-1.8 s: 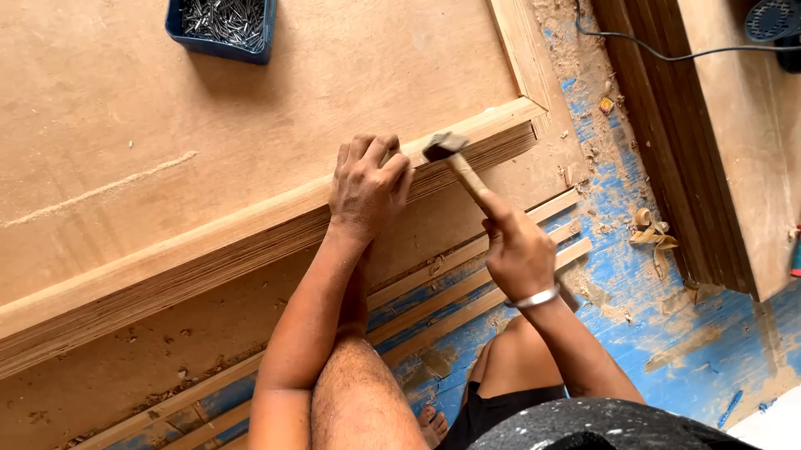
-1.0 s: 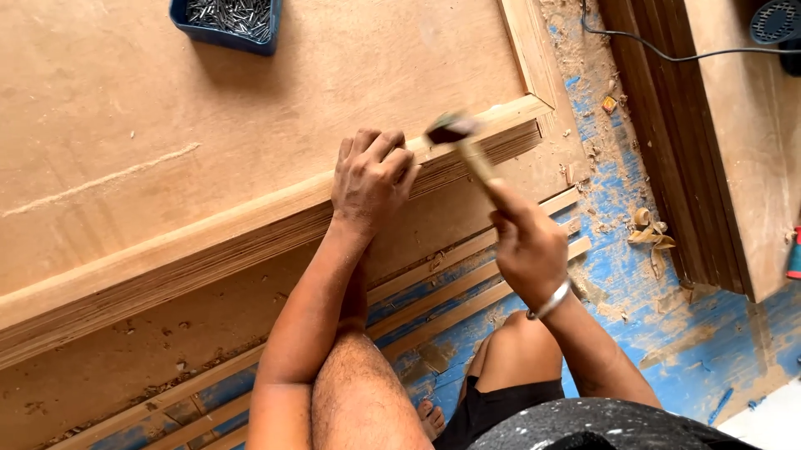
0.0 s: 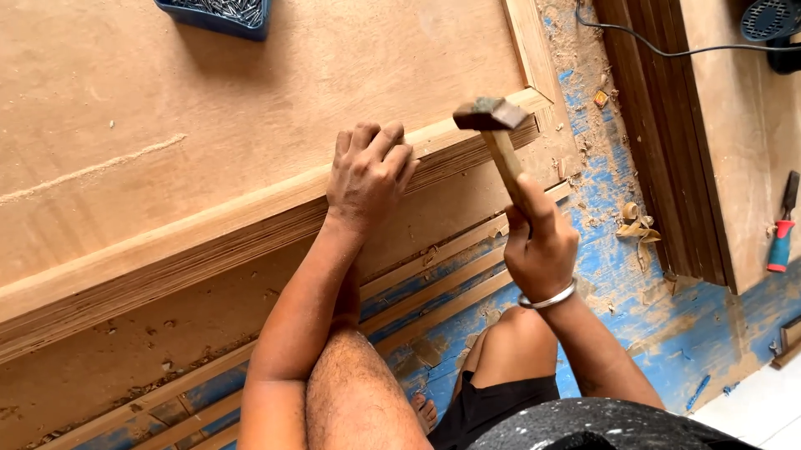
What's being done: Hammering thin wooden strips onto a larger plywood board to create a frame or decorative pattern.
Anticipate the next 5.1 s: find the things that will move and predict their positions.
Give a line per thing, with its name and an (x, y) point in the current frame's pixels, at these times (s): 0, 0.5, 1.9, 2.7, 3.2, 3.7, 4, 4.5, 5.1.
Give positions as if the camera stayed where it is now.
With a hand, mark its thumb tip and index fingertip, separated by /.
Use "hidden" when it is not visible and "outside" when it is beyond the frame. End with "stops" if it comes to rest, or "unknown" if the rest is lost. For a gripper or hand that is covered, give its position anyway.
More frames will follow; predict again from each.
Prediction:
wooden-handled hammer: (518, 188) (529, 256) (491, 287) (495, 283) (495, 276) (491, 285) (491, 280) (481, 277) (485, 276)
blue plastic box of nails: (215, 8) (215, 8) outside (327, 20) (276, 41) stops
left hand: (415, 157)/(402, 153) (439, 120)/(431, 126) (306, 32)/outside outside/(289, 8) (333, 178)/(337, 151) (294, 45)/(288, 42) (276, 7)/(280, 4) (269, 1)/(257, 14) (321, 57)/(334, 62)
right hand: (509, 206)/(526, 176) (527, 277)/(533, 249) (495, 303)/(497, 276) (492, 298)/(497, 267) (490, 292)/(496, 261) (486, 302)/(492, 273) (486, 295)/(492, 265) (477, 296)/(485, 266) (479, 294)/(486, 263)

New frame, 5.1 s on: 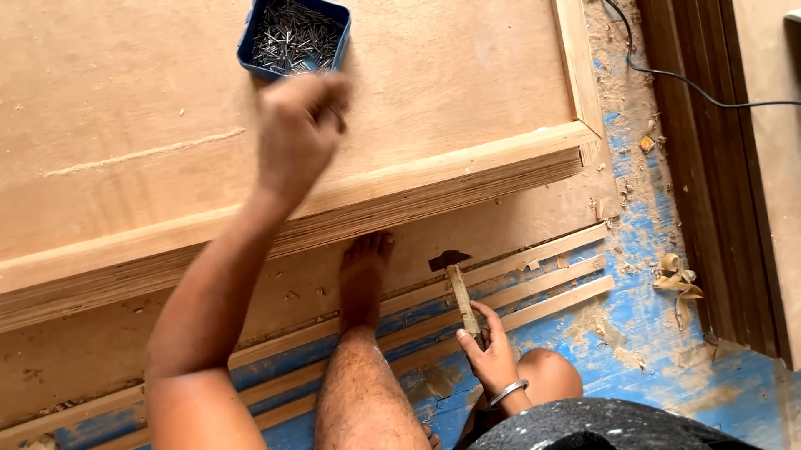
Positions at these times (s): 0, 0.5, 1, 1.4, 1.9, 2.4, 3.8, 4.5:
wooden-handled hammer: (468, 316) (497, 295) (445, 244) (435, 237) (422, 235) (424, 236) (432, 238) (433, 235)
left hand: (336, 91)/(348, 97) (350, 197)/(354, 195) (345, 198)/(348, 190) (349, 194)/(343, 184) (348, 192)/(335, 183) (348, 196)/(331, 175) (340, 207)/(337, 205) (341, 207)/(337, 205)
right hand: (459, 333)/(471, 303) (488, 320)/(504, 279) (446, 267)/(450, 232) (436, 257)/(435, 226) (429, 258)/(419, 231) (431, 259)/(414, 227) (442, 256)/(427, 231) (443, 251)/(428, 226)

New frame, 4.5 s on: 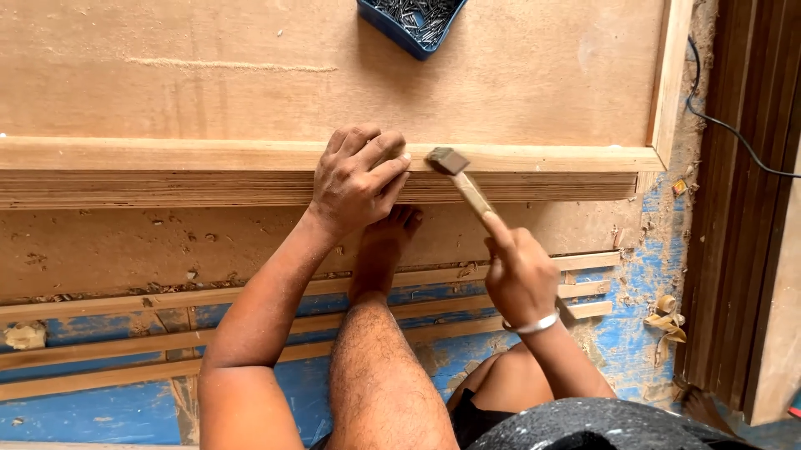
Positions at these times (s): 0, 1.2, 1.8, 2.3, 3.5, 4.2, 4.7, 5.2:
wooden-handled hammer: (491, 220) (509, 212) (507, 212) (518, 223) (459, 335) (488, 321) (481, 313) (486, 309)
blue plastic box of nails: (412, 13) (412, 13) (412, 13) (412, 13) (412, 13) outside (273, 20) (265, 6)
left hand: (406, 166)/(404, 163) (410, 170)/(407, 163) (414, 169)/(409, 162) (411, 171)/(410, 162) (598, 153)/(595, 158) (431, 59)/(401, 37) (251, 51)/(196, 30) (238, 2)/outside
right hand: (492, 237)/(492, 211) (509, 237)/(514, 206) (512, 241)/(508, 204) (515, 243)/(522, 209) (452, 350)/(466, 324) (478, 343)/(498, 317) (467, 329)/(485, 304) (471, 329)/(493, 301)

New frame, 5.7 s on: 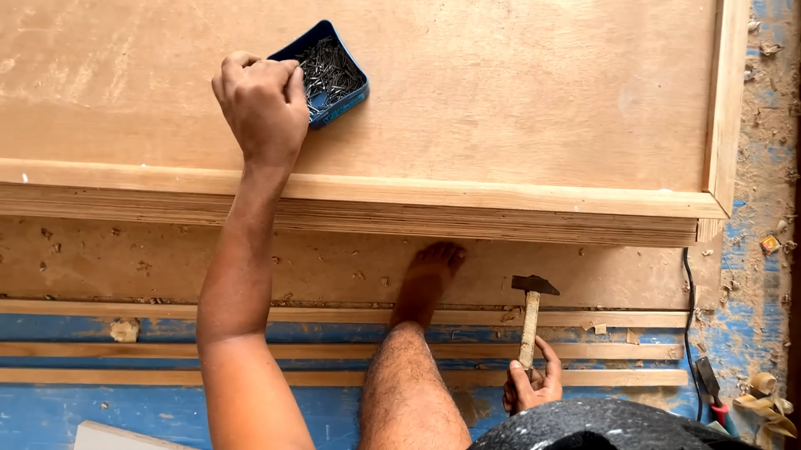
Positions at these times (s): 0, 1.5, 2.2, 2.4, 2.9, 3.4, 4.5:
wooden-handled hammer: (528, 344) (515, 297) (439, 245) (439, 255) (458, 246) (462, 246) (430, 239)
left hand: (295, 69)/(296, 67) (367, 203)/(374, 199) (369, 200)/(359, 182) (370, 200)/(358, 183) (366, 211)/(363, 184) (354, 205)/(349, 194) (352, 204)/(349, 193)
right hand: (515, 363)/(541, 341) (503, 325)/(525, 283) (461, 273)/(428, 235) (445, 273)/(435, 248) (466, 271)/(447, 234) (471, 273)/(458, 238) (446, 251)/(430, 229)

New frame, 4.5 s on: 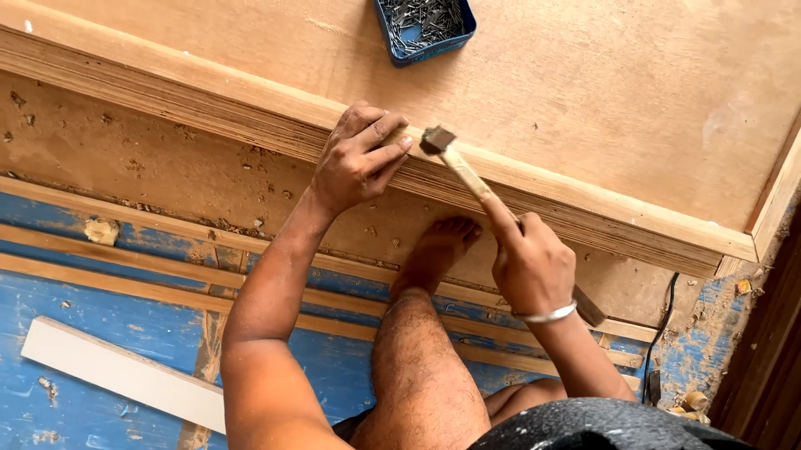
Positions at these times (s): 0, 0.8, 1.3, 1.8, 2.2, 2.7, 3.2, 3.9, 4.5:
wooden-handled hammer: (492, 204) (497, 208) (512, 207) (516, 213) (499, 210) (525, 162) (527, 142) (543, 101) (566, 133)
left hand: (408, 152)/(411, 139) (409, 155)/(409, 143) (408, 157)/(406, 148) (409, 159)/(408, 146) (409, 162)/(408, 149) (418, 169)/(396, 151) (439, 166)/(403, 128) (430, 122)/(423, 64) (478, 148)/(462, 98)
right hand: (502, 221)/(499, 193) (503, 225)/(498, 194) (504, 229)/(509, 201) (518, 230)/(531, 216) (501, 224)/(496, 197) (529, 169)/(538, 145) (524, 140)/(530, 131) (529, 100)/(540, 96) (548, 123)/(559, 131)

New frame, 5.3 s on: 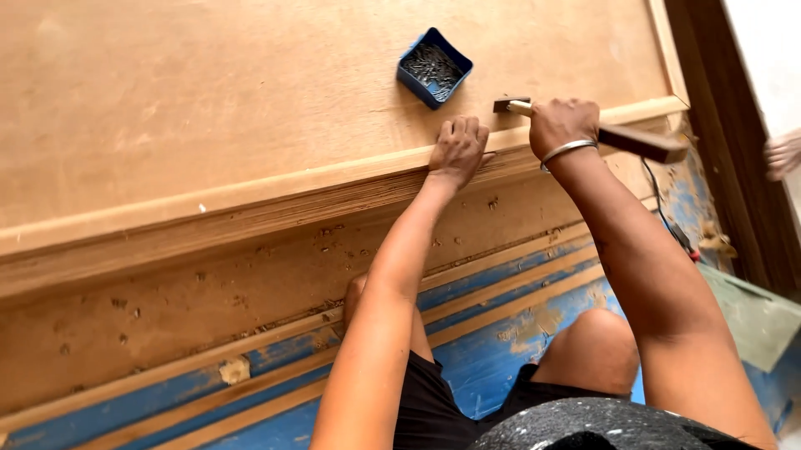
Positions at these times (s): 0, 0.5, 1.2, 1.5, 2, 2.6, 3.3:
wooden-handled hammer: (569, 124) (580, 113) (590, 115) (591, 103) (582, 90) (595, 86) (626, 91)
blue plastic box of nails: (434, 67) (434, 67) (434, 67) (434, 67) (434, 67) (434, 67) (320, 100)
left hand: (495, 157)/(479, 132) (418, 165)/(404, 138) (413, 175)/(392, 124) (405, 176)/(387, 123) (403, 178)/(384, 124) (447, 127)/(436, 84) (305, 110)/(305, 108)
right hand: (546, 115)/(549, 135) (557, 102)/(558, 113) (560, 105)/(568, 131) (559, 105)/(564, 100) (553, 100)/(560, 83) (563, 96)/(573, 78) (591, 104)/(597, 93)

